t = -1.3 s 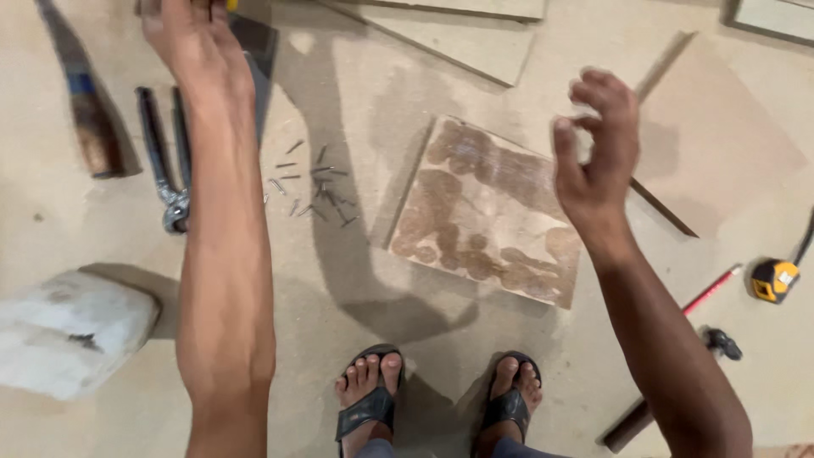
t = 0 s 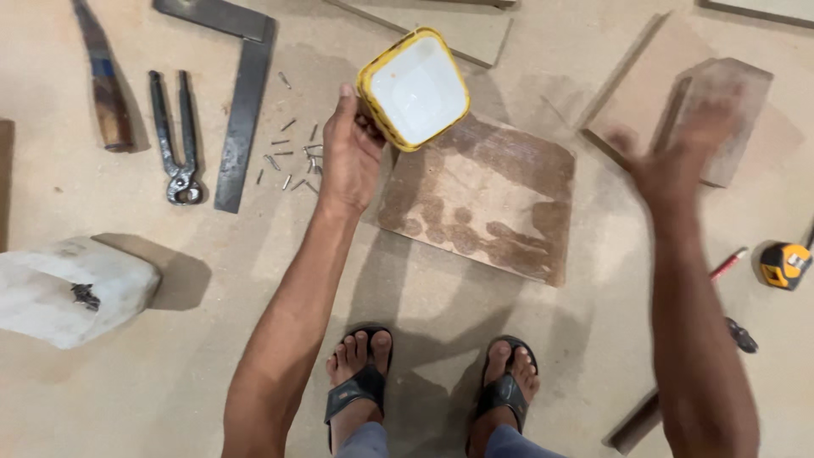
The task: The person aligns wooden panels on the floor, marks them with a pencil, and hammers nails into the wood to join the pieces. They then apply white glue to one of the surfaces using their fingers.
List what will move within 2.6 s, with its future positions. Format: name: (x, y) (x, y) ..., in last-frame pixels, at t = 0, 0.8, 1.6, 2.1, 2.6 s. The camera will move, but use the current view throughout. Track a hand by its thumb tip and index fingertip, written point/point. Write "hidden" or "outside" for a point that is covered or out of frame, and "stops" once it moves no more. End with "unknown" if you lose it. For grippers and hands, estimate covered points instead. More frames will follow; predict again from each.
yellow tub of white glue: (413, 89) (425, 70) (360, 80) (383, 95) (383, 95)
left hand: (344, 90)/(381, 84) (361, 89)/(394, 80) (310, 107)/(340, 107) (358, 194)/(363, 205) (371, 192)/(374, 204)
right hand: (603, 152)/(699, 96) (457, 134)/(475, 67) (440, 159)/(429, 110) (438, 185)/(432, 135) (417, 254)/(416, 206)

